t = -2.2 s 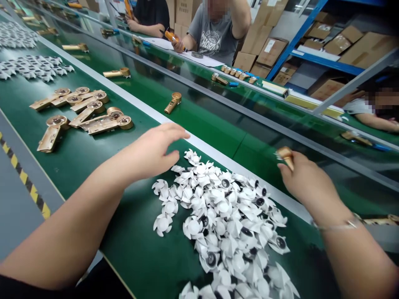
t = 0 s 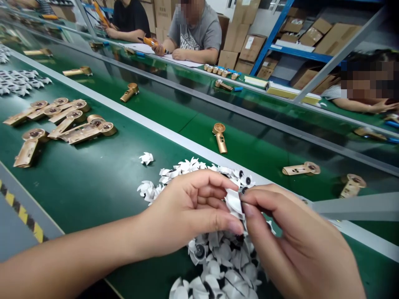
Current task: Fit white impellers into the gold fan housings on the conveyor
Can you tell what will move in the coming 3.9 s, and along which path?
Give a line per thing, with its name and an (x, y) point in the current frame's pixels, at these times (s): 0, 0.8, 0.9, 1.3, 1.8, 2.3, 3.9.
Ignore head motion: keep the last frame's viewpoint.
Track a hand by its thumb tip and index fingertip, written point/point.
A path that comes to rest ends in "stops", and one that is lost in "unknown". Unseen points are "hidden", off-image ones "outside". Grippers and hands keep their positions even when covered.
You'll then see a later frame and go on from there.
gold fan housing: (301, 169) (280, 151) (271, 157) (244, 197) (238, 198) (235, 187) (227, 142)
white impeller: (235, 203) (216, 180) (217, 182) (222, 190) (221, 193) (228, 185) hidden
left hand: (246, 230)/(239, 193) (223, 196)/(217, 173) (225, 202)/(219, 174) (231, 215)/(228, 177) (227, 214)/(230, 182) (212, 206)/(206, 146) (239, 231)/(242, 200)
right hand: (249, 209)/(241, 210) (276, 148)/(273, 154) (262, 167)/(256, 165) (237, 211)/(234, 205) (236, 209)/(233, 179) (242, 196)/(234, 171) (291, 238)/(291, 244)

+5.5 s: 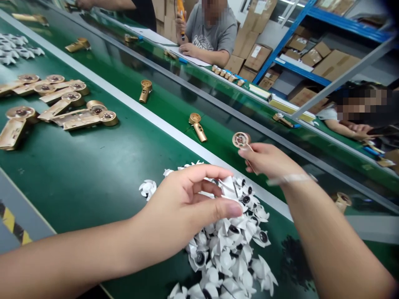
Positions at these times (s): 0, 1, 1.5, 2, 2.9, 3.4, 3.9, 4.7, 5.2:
gold fan housing: (243, 143) (253, 202) (252, 205) (245, 205) (185, 110) stops
white impeller: (229, 190) (233, 201) (232, 201) hidden hidden hidden hidden hidden hidden
white impeller: hidden hidden hidden hidden (175, 161) (176, 156) (223, 183) (222, 194) (216, 177)
left hand: (244, 208)/(235, 179) (242, 222)/(237, 191) (246, 225)/(241, 193) (230, 203)/(217, 156) unknown
right hand: (242, 144)/(242, 158) (244, 217)/(240, 226) (243, 220)/(242, 234) (246, 212)/(243, 210) (300, 278)/(290, 272) (285, 264)/(282, 270) (252, 195)/(249, 201) (231, 195)/(228, 203) (236, 179)/(225, 175)

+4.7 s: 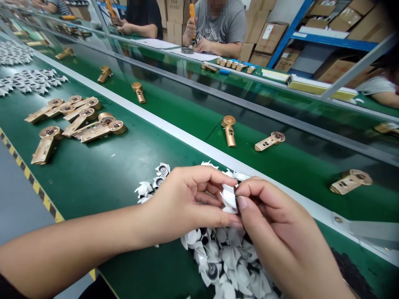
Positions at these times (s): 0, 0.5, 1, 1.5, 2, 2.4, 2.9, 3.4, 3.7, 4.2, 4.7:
gold fan housing: (270, 141) (270, 141) (258, 125) (239, 183) (237, 195) (276, 166) (325, 186) stops
white impeller: (229, 199) (219, 180) (207, 157) (214, 176) (212, 186) (257, 160) hidden hidden hidden hidden hidden
white impeller: hidden hidden hidden hidden hidden hidden (165, 165) (179, 157) (188, 159) (204, 163) (244, 193)
left hand: (238, 234)/(236, 192) (234, 204)/(227, 170) (220, 174)/(214, 150) (226, 205)/(220, 170) (221, 213)/(219, 177) (210, 182)/(210, 154) (172, 165)/(161, 160) (185, 161)/(178, 153) (206, 157)/(201, 152) (194, 161)/(212, 161) (257, 220)/(260, 179)
right hand: (241, 200)/(238, 210) (246, 180)/(233, 176) (250, 136)/(248, 144) (226, 197)/(233, 210) (241, 214)/(240, 221) (272, 187)/(278, 198) (350, 222)/(348, 219) outside (318, 265)/(328, 286) (269, 196)/(268, 208) (263, 200)/(255, 206)

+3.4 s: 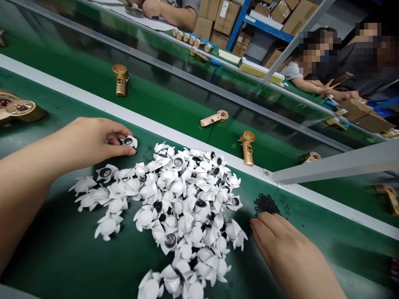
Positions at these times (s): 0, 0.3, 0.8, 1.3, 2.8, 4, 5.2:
gold fan housing: (214, 118) (214, 118) (214, 118) (214, 118) (201, 115) (182, 192) (162, 207)
white impeller: (130, 143) (140, 144) (158, 146) (172, 162) (80, 77) (147, 177) (123, 188)
left hand: (137, 147)/(129, 139) (151, 137)/(148, 133) (147, 146)/(167, 144) (180, 184)/(187, 146) (85, 92)/(95, 58) (149, 206)/(165, 175) (124, 239)/(140, 163)
right hand: (264, 230)/(255, 232) (250, 209)/(255, 220) (208, 164)/(207, 175) (195, 167)/(188, 174) (184, 119)/(193, 79) (167, 206)/(156, 160) unknown

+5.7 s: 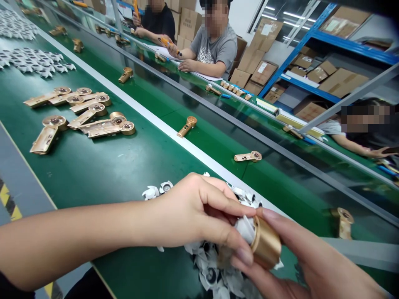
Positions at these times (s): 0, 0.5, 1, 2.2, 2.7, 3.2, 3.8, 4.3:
gold fan housing: (262, 243) (225, 171) (204, 129) stops
gold fan housing: (248, 156) (248, 156) (248, 156) (248, 156) (248, 156) (202, 121) (278, 183) (270, 208)
white impeller: hidden (205, 179) (196, 167) (246, 221) (247, 220) (214, 151) (230, 161) (246, 197)
left hand: (256, 266)/(271, 219) (201, 177)/(207, 169) (206, 174)/(198, 159) (257, 247)/(256, 215) (255, 241)/(270, 212) (221, 153)/(218, 143) (234, 175)/(228, 151) (249, 223)/(255, 190)

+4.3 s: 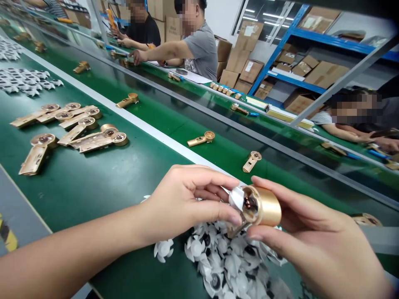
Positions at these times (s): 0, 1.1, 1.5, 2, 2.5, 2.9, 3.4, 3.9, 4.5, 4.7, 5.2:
gold fan housing: (258, 208) (294, 198) (302, 195) stops
gold fan housing: (252, 161) (252, 161) (252, 161) (252, 161) (252, 161) (252, 161) (252, 161) (252, 175) (252, 194) (251, 197) (249, 199)
white impeller: hidden hidden (197, 173) (192, 166) (234, 211) (246, 238) (231, 208) (216, 171) (228, 191) (229, 195) (222, 191)
left hand: (242, 224)/(245, 191) (203, 184)/(214, 171) (201, 175)/(203, 167) (209, 168)/(192, 159) (241, 226)/(238, 194) (257, 273)/(249, 229) (245, 229)/(241, 204) (226, 184)/(220, 166) (237, 211)/(230, 181) (237, 217)/(229, 190) (233, 203)/(225, 187)

